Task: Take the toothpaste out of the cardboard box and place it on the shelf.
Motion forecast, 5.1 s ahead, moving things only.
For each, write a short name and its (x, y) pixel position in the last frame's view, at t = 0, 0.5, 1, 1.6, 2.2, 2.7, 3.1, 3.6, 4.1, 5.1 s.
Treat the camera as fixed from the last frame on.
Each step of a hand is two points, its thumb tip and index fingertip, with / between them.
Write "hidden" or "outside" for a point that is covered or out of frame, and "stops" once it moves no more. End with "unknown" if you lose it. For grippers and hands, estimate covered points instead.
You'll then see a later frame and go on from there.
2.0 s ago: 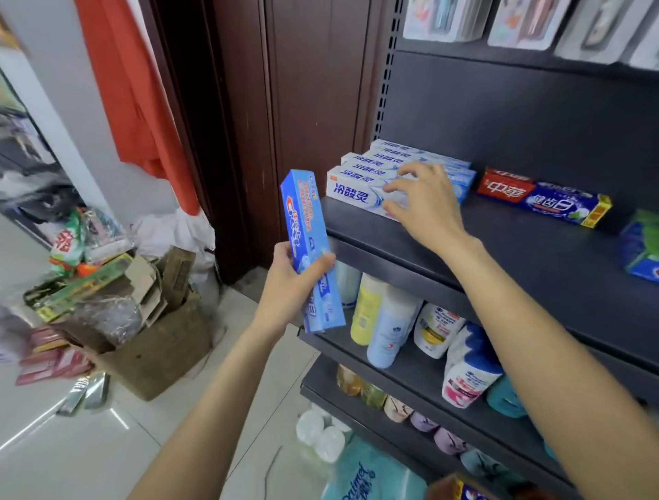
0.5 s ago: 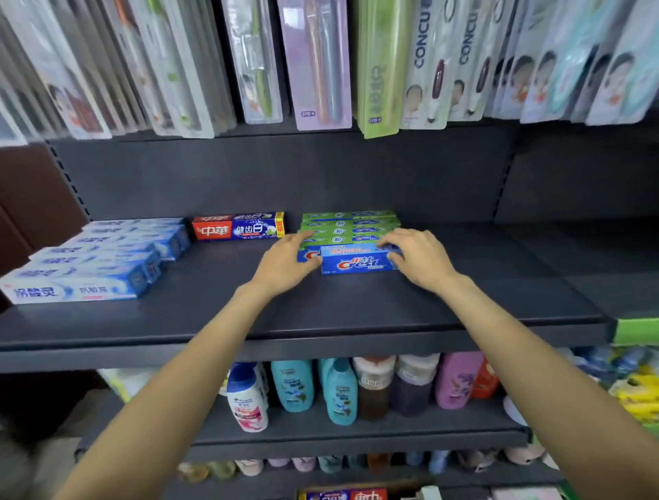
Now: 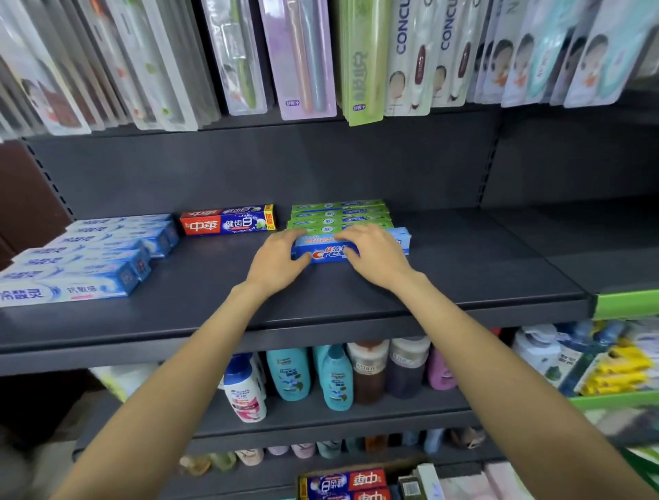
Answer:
red and blue toothpaste box: hidden outside outside outside outside outside outside (114, 432) (98, 284) (186, 235)
red and blue toothpaste box: hidden (347, 481) (347, 481) (336, 482) (341, 497) outside outside (245, 359) (202, 234) hidden
left hand: (309, 252)/(304, 228) (337, 455)/(340, 450) outside/(337, 484) outside outside outside outside (131, 422)/(122, 405) (102, 285)/(106, 276) (138, 232)/(131, 234)
right hand: (348, 244)/(337, 234) (399, 473)/(385, 462) outside/(359, 474) (357, 482)/(356, 466) outside/(344, 482) outside/(364, 490) outside (261, 359)/(224, 313) (217, 237)/(202, 215) (189, 245)/(190, 221)

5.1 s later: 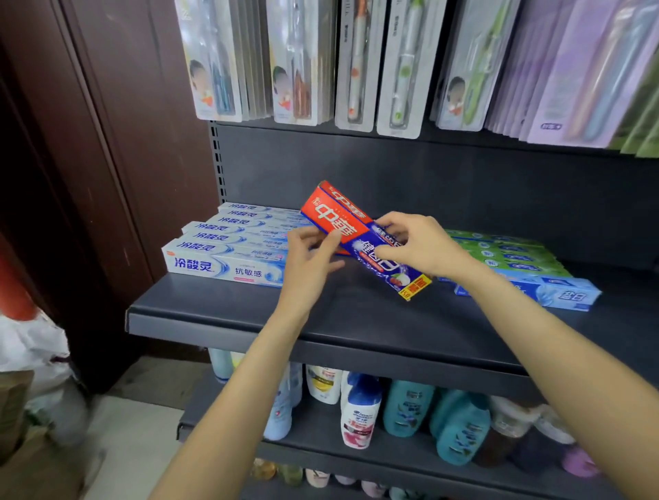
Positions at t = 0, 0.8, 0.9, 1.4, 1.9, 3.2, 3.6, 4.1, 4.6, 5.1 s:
red and blue toothpaste box: (364, 240) (364, 257) stops
left hand: (335, 230)/(324, 230) (410, 336)/(414, 338) (439, 393)/(440, 396) outside outside outside outside outside outside outside
right hand: (372, 252)/(370, 227) (447, 363)/(435, 347) (476, 428)/(461, 411) outside outside outside outside outside outside outside

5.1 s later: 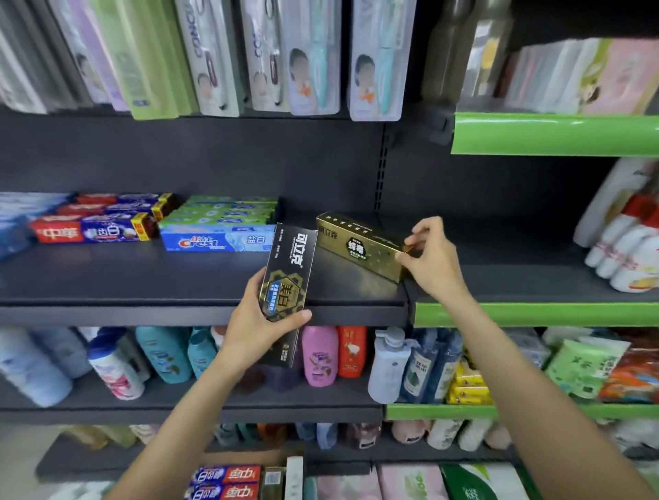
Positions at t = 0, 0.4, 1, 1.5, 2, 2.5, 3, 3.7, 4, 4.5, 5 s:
black toothpaste box: (284, 294) (279, 273) (287, 236) (338, 222) (331, 217) (337, 212) stops
gold toothpaste box: (360, 247) (336, 216) (331, 200) stops
gold toothpaste box: (273, 482) (273, 482) (273, 482) (273, 482) (273, 482) (273, 482) (273, 482) outside (286, 495) (283, 445) (342, 284)
left hand: (314, 318)/(278, 268) (305, 291)/(268, 250) (280, 233)/(270, 222) (290, 286)/(286, 275) (288, 280)/(286, 271) (221, 432)/(235, 424) outside outside/(272, 487) (269, 463)/(269, 440) (286, 380)/(290, 340) (305, 308)/(308, 244)
right hand: (395, 254)/(411, 233) (359, 221)/(350, 198) (296, 240)/(301, 220) (359, 222)/(338, 198) (338, 234)/(327, 207) (270, 460)/(263, 452) outside outside outside/(302, 479) (317, 416)/(332, 356) (392, 288)/(401, 257)

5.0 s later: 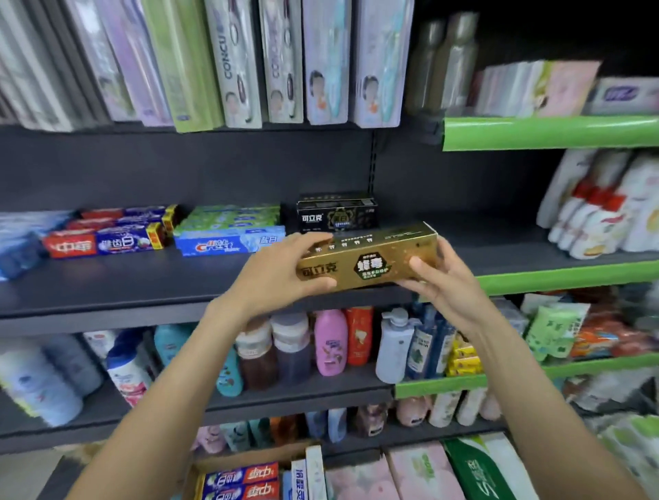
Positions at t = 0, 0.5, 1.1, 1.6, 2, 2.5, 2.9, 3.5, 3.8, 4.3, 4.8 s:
gold toothpaste box: (368, 260) (351, 230) (346, 226) stops
white toothpaste box with green leaf: (316, 473) (316, 473) (316, 473) (316, 473) (301, 491) outside outside outside (166, 491) outside outside
white and blue toothpaste box: (299, 480) (299, 480) (299, 480) (299, 480) (299, 480) (299, 480) outside outside (268, 482) (184, 397) (149, 313)
left hand: (338, 283)/(332, 231) (334, 233)/(330, 209) (312, 286)/(316, 279) outside/(216, 498) outside outside/(235, 489) (230, 496)/(223, 495) (213, 496)/(215, 497) (184, 472)/(188, 457) (34, 415)/(37, 386) (31, 271)/(57, 244)
right hand: (408, 261)/(410, 237) (379, 231)/(379, 205) (346, 295)/(336, 288) outside/(306, 475) outside/(329, 498) outside outside/(312, 495) outside/(297, 488) (271, 472)/(270, 458) (189, 390)/(189, 375) (162, 303)/(155, 294)

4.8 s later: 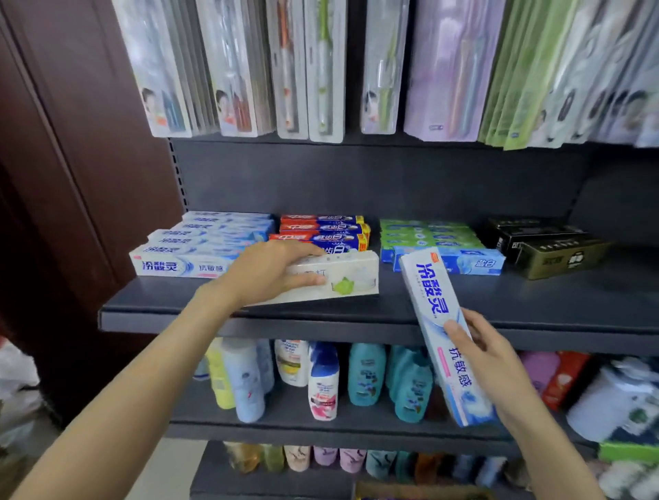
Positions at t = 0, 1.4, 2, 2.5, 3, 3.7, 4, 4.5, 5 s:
white toothpaste box with green leaf: (314, 278) (210, 325) (188, 330) (418, 322) (622, 297) (632, 261) (631, 250) (638, 246) (638, 246)
white and blue toothpaste box: (447, 336) (226, 259) (168, 271) stops
left hand: (329, 278)/(325, 250) (202, 311)/(214, 297) (173, 317)/(186, 299) (448, 315)/(443, 302) outside/(647, 273) (575, 265)/(566, 239) (580, 266)/(573, 238) (632, 387)/(620, 385) outside
right hand: (446, 326)/(440, 315) (205, 251)/(208, 224) (194, 254)/(184, 229) (478, 293)/(481, 266) outside outside/(650, 242) (644, 254)/(645, 230) outside outside

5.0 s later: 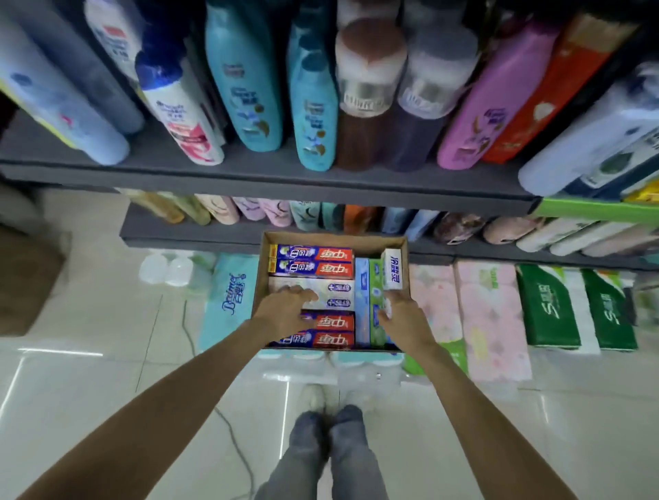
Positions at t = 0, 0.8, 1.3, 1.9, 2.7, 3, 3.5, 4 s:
white and blue toothpaste box: (392, 280) (374, 293) (461, 296) (298, 33) outside outside stops
red and blue toothpaste box: (317, 322) (314, 314) (311, 281) outside outside hidden hidden outside
left hand: (317, 319)/(316, 293) (313, 324)/(316, 299) (307, 263)/(311, 264) (34, 108)/(49, 104) outside outside unknown
right hand: (379, 309)/(382, 290) (368, 292)/(382, 284) (472, 283)/(463, 258) outside outside unknown

